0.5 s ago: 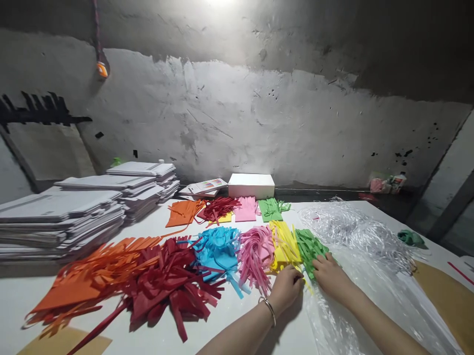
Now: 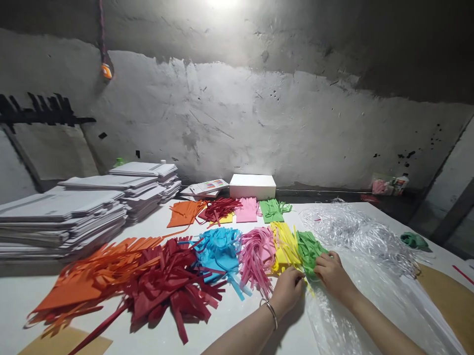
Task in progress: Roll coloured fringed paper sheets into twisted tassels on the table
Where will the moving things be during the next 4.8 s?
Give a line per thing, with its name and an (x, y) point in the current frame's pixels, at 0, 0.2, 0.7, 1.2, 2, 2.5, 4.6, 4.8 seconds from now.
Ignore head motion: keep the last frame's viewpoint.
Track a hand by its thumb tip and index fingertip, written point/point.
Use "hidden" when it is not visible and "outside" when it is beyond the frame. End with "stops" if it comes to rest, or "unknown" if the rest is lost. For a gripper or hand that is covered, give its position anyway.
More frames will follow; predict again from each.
pile of green fringed paper: (311, 251) (311, 252) (310, 251) (311, 251) (311, 252) (312, 250) (287, 222) (291, 236)
green fringed paper sheet: hidden hidden hidden hidden hidden hidden (395, 281) (426, 299)
left hand: (302, 281)/(308, 280) (303, 276)/(309, 271) (307, 274)/(311, 275) (307, 277)/(310, 277) (305, 268)/(305, 274) (316, 260)/(313, 258) (288, 222)/(286, 215) (297, 247)/(296, 240)
right hand: (317, 268)/(317, 278) (316, 268)/(315, 276) (316, 270)/(311, 270) (317, 272)/(313, 276) (317, 272)/(318, 282) (322, 265)/(313, 266) (455, 308)/(429, 299) (462, 323)/(472, 345)

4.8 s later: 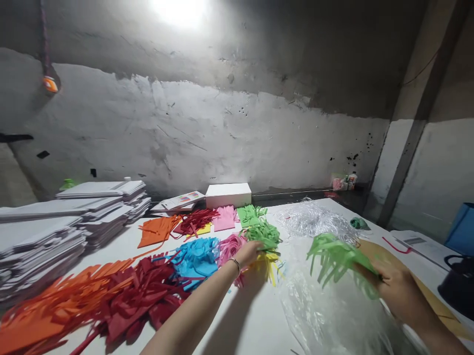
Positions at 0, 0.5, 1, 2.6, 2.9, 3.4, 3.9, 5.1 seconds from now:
green fringed paper sheet: (343, 258) outside outside outside outside outside outside outside
left hand: (267, 244)/(267, 238) outside outside outside outside outside outside outside
right hand: (356, 267)/(365, 280) outside outside outside outside outside outside outside

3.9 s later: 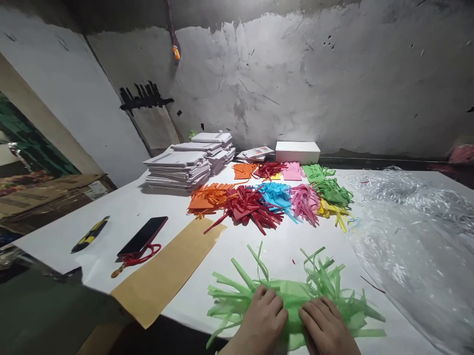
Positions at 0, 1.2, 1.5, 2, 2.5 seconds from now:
left hand: (286, 312)/(281, 321) (283, 305)/(281, 313) (284, 311)/(281, 317) (279, 304)/(281, 309) (287, 305)/(281, 311)
right hand: (309, 323)/(297, 314) (297, 310)/(292, 314) (311, 308)/(308, 317) (307, 303)/(298, 309) (301, 310)/(299, 318)

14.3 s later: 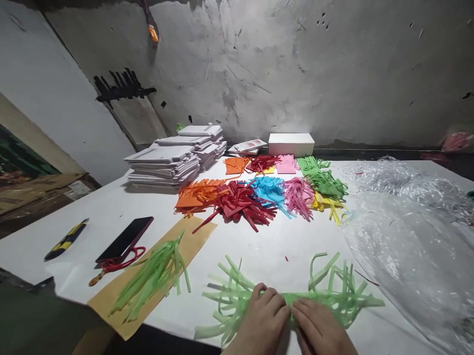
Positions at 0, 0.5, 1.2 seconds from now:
left hand: (288, 315)/(289, 316) (272, 300)/(274, 309) (282, 309)/(284, 319)
right hand: (308, 323)/(294, 310) (314, 303)/(313, 315) (298, 317)/(295, 323)

